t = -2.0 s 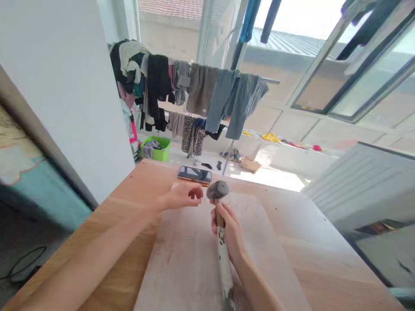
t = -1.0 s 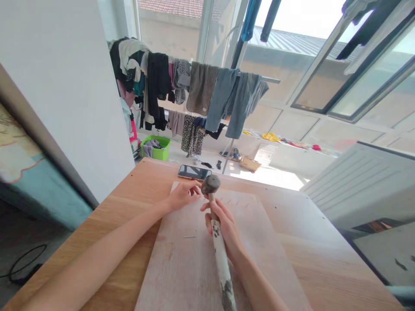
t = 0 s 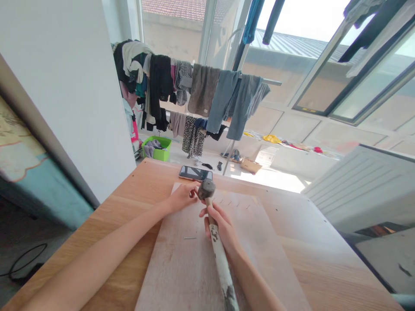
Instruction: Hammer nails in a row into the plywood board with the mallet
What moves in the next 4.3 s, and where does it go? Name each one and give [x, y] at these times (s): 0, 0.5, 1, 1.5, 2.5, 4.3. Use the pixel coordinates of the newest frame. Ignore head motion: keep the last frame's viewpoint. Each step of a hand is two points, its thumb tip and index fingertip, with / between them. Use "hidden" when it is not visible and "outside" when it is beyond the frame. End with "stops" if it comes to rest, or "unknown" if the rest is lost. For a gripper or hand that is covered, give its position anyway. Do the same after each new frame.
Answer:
silver nail: [190, 238] [190, 238] [188, 219] [186, 203] [193, 195] [192, 196]
left hand: [195, 199]/[199, 197] [198, 206]/[195, 202] [191, 240]/[194, 236] [183, 201]/[184, 205] [190, 199]/[193, 201] [192, 200]/[192, 199]
right hand: [208, 205]/[200, 202] [214, 203]/[208, 208] [214, 203]/[208, 206] [213, 203]/[207, 202] [213, 203]/[208, 213] [206, 205]/[198, 203]

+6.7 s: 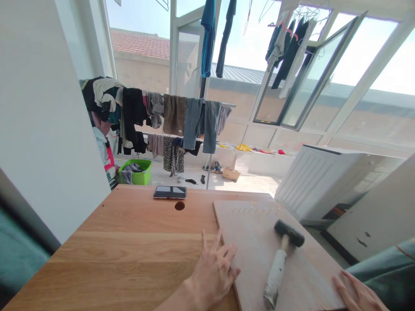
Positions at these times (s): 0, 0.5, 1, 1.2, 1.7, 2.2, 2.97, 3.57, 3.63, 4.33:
plywood board: [272, 251] [230, 254] [193, 249] [188, 251] stops
left hand: [238, 272]/[239, 248] [188, 269]/[191, 248] [151, 239]/[151, 229] [164, 199]/[166, 193] [168, 202]/[171, 197] [166, 209]/[172, 209] [176, 208]/[179, 206] [181, 208]/[184, 209] [182, 208]/[184, 208] [188, 208]/[191, 204]

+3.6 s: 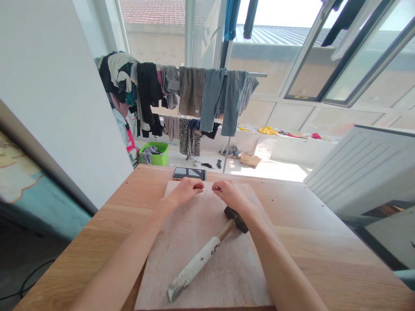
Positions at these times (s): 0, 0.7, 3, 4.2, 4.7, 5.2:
bunch of silver nails: hidden [209, 186] [204, 217] stops

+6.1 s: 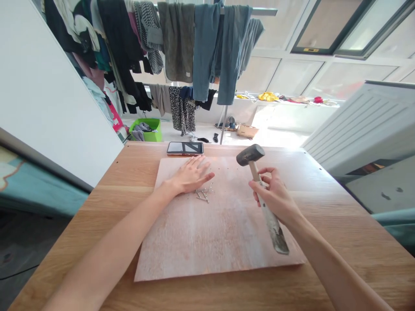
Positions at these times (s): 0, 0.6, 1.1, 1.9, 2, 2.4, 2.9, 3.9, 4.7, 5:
rubber mallet with white handle: [262, 192] [257, 192] [260, 190] [269, 193] [270, 194] [267, 200] stops
left hand: [213, 174]/[210, 163] [208, 189]/[213, 189] [235, 167]/[238, 166] [237, 170]/[238, 167] stops
right hand: [247, 182]/[259, 174] [244, 179]/[242, 178] [249, 176]/[250, 175] [261, 172]/[258, 174] [262, 172]/[259, 174] [258, 175]/[250, 175] stops

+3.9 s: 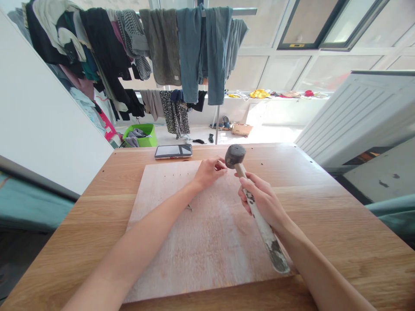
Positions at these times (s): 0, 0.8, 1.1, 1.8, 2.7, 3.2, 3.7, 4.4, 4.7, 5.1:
rubber mallet with white handle: [252, 200] [251, 201] [251, 201] [251, 197] [250, 197] [252, 194] [240, 200] stops
left hand: [225, 171]/[227, 166] [225, 171]/[227, 166] [225, 172]/[226, 165] [191, 202]/[188, 199] [210, 173]/[214, 173] [214, 171]/[216, 172] [216, 172]/[215, 171] [216, 172]/[217, 172] [215, 172]/[217, 172] [215, 176]/[212, 170]
right hand: [238, 177]/[234, 177] [239, 177]/[234, 177] [239, 177]/[234, 177] [240, 176]/[240, 179] [239, 175]/[239, 181] [243, 176]/[237, 170] [230, 183]/[224, 176] [227, 186]/[224, 185] [226, 187]/[225, 188] [228, 185]/[224, 179]

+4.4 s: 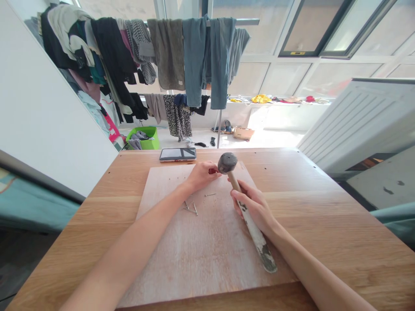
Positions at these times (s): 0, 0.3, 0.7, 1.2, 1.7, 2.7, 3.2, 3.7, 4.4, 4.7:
rubber mallet with white handle: [243, 207] [244, 208] [245, 207] [246, 206] [246, 206] [230, 211] [231, 208] [230, 207] [230, 208] [237, 205]
silver nail: [210, 194] [210, 194] [210, 194] [210, 184] [207, 176] stops
silver nail: hidden hidden hidden [187, 197] [187, 197] [187, 197] [187, 197] [189, 179] [199, 176] [201, 175]
left hand: [220, 175]/[221, 175] [220, 175]/[221, 175] [219, 180]/[216, 173] [207, 190]/[209, 190] [202, 177]/[206, 179] [209, 176]/[211, 177] [201, 184]/[200, 178] [190, 186]/[190, 186] [197, 179]/[200, 179] [200, 177]/[202, 178]
right hand: [232, 190]/[229, 189] [232, 191]/[230, 191] [234, 189]/[229, 183] [235, 189]/[231, 181] [236, 189]/[231, 182] [219, 190]/[223, 198] [219, 188]/[222, 196] [220, 189]/[223, 196] [219, 190]/[223, 198] [221, 181]/[222, 188]

